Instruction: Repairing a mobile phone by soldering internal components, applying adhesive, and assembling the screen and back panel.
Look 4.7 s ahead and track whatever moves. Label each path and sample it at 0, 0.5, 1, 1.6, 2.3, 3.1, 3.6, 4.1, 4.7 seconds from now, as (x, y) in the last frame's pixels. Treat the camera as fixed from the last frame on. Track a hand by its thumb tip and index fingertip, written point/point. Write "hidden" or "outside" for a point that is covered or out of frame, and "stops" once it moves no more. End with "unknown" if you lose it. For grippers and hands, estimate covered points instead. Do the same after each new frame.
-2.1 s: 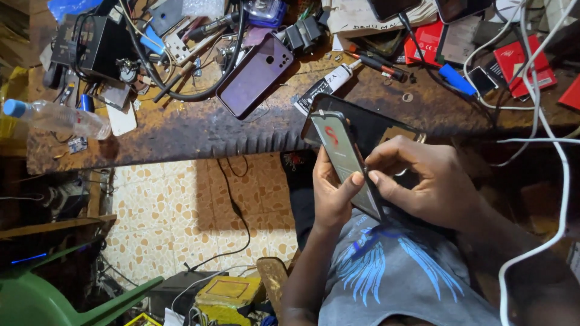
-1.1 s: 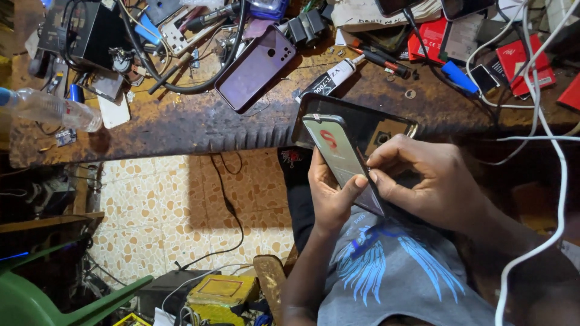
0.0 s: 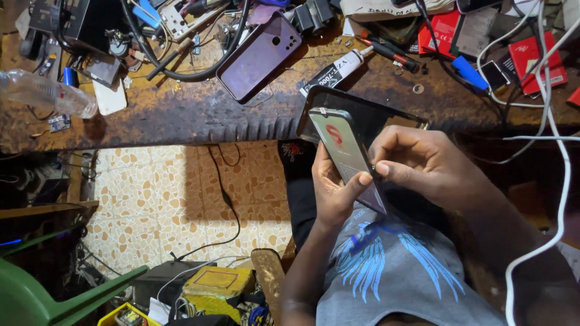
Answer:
smartphone with red logo on screen: (348, 160) (348, 161) (353, 162) (352, 164) (354, 164) (358, 166) (358, 167) (361, 167) (366, 167)
black phone back cover with copper patch: (364, 122) (368, 124) (375, 125) (374, 128) (381, 128) (387, 129) (388, 128) (394, 130) (400, 132)
left hand: (368, 176)/(351, 140) (365, 179)/(343, 121) (371, 177)/(359, 148) (367, 181)/(352, 127) (370, 181)/(357, 125) (371, 180)/(361, 122) (363, 176)/(363, 122) (370, 182)/(367, 124) (378, 183)/(370, 125)
right hand: (377, 167)/(379, 171) (375, 169)/(377, 171) (382, 172)/(382, 172) (382, 184)/(382, 174) (380, 180)/(383, 172) (379, 180)/(380, 174) (381, 175)/(377, 165) (382, 176)/(393, 187) (386, 179)/(394, 187)

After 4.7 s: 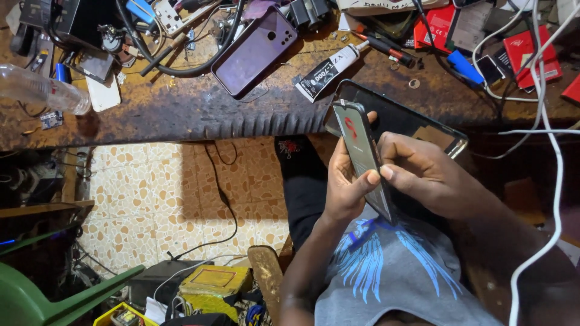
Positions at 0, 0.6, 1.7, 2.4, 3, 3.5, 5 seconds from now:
smartphone with red logo on screen: (363, 159) (368, 166) (368, 168) (370, 170) (368, 170) (368, 172) (364, 169)
left hand: (376, 175)/(368, 118) (381, 183)/(374, 123) (378, 186)/(375, 124) (380, 190)/(375, 125) (378, 191)/(373, 126) (378, 191)/(374, 126) (375, 183)/(371, 123)
right hand: (384, 170)/(392, 179) (394, 180)/(401, 188) (393, 183)/(399, 192) (394, 188)/(404, 194) (391, 188)/(403, 192) (393, 190)/(399, 196) (391, 195)/(387, 186)

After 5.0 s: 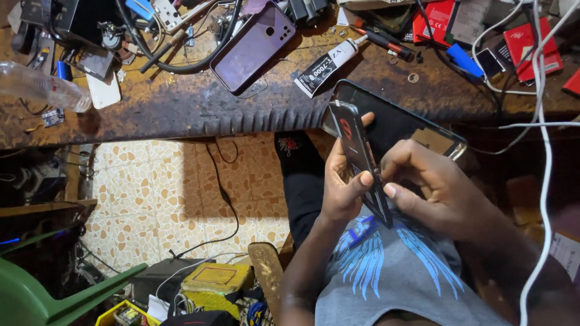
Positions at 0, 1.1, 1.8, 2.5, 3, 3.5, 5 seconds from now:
smartphone with red logo on screen: (361, 162) (289, 159) (280, 161) (299, 132) (292, 129) stops
black phone back cover with copper patch: (395, 124) (302, 132) (295, 133) (317, 108) (308, 104) stops
gray and red precision screwdriver: (388, 44) (388, 44) (388, 44) (388, 39) (387, 107) (361, 135) (365, 137)
left hand: (371, 175)/(368, 117) (293, 165)/(284, 130) (280, 166)/(276, 129) (304, 132)/(296, 103) (292, 127)/(291, 99) (292, 127)/(290, 99) (296, 131)/(295, 101)
right hand: (387, 188)/(383, 180) (389, 42)/(386, 34) (301, 56)/(298, 48) (400, 45)/(399, 42) (383, 100)/(357, 89) (323, 135)/(320, 133) (328, 141)/(321, 136)

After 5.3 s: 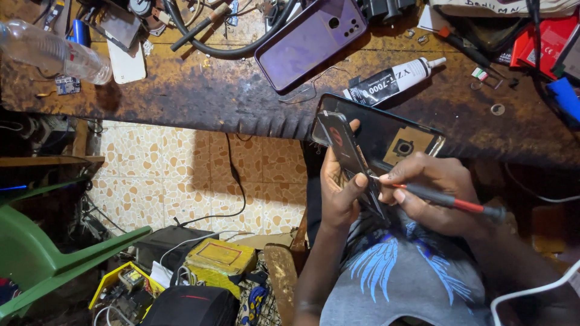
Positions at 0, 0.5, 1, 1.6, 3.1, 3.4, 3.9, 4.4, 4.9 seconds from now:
smartphone with red logo on screen: (353, 168) (354, 168) (351, 169) (359, 170) (372, 176) (372, 175) (384, 180) (387, 185) (382, 184)
black phone back cover with copper patch: (380, 135) (378, 138) (375, 139) (387, 136) (407, 148) (407, 148) (425, 147) stops
gray and red precision screwdriver: (440, 197) (439, 209) (434, 213) (427, 183) (455, 249) (451, 246) (465, 207) (474, 210) (467, 212)
left hand: (364, 175)/(353, 123) (369, 181)/(352, 124) (364, 180)/(350, 124) (373, 184)/(360, 129) (393, 191)/(377, 131) (391, 191)/(376, 132) (399, 199)/(389, 136) (405, 205)/(394, 139) (402, 210)/(391, 140)
right hand: (393, 191)/(387, 182) (395, 199)/(388, 187) (391, 199)/(383, 187) (382, 177)/(386, 173) (415, 224)/(416, 211) (410, 221)/(413, 204) (414, 203)/(418, 187) (415, 203)/(419, 190) (407, 205)/(412, 190)

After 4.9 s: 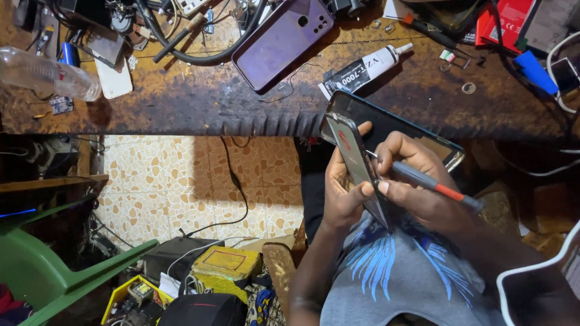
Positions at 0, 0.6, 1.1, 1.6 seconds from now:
smartphone with red logo on screen: (358, 168) (347, 172) (346, 169) (385, 165)
black phone back cover with copper patch: (394, 131) (376, 141) (375, 140) (410, 136)
gray and red precision screwdriver: (426, 181) (572, 113) (427, 52) (441, 51)
left hand: (376, 190)/(365, 126) (357, 180)/(347, 124) (356, 177)/(348, 125) (397, 173)/(386, 129)
right hand: (378, 184)/(382, 170) (530, 81)/(494, 102) (415, 55)/(420, 37) (434, 162)/(431, 138)

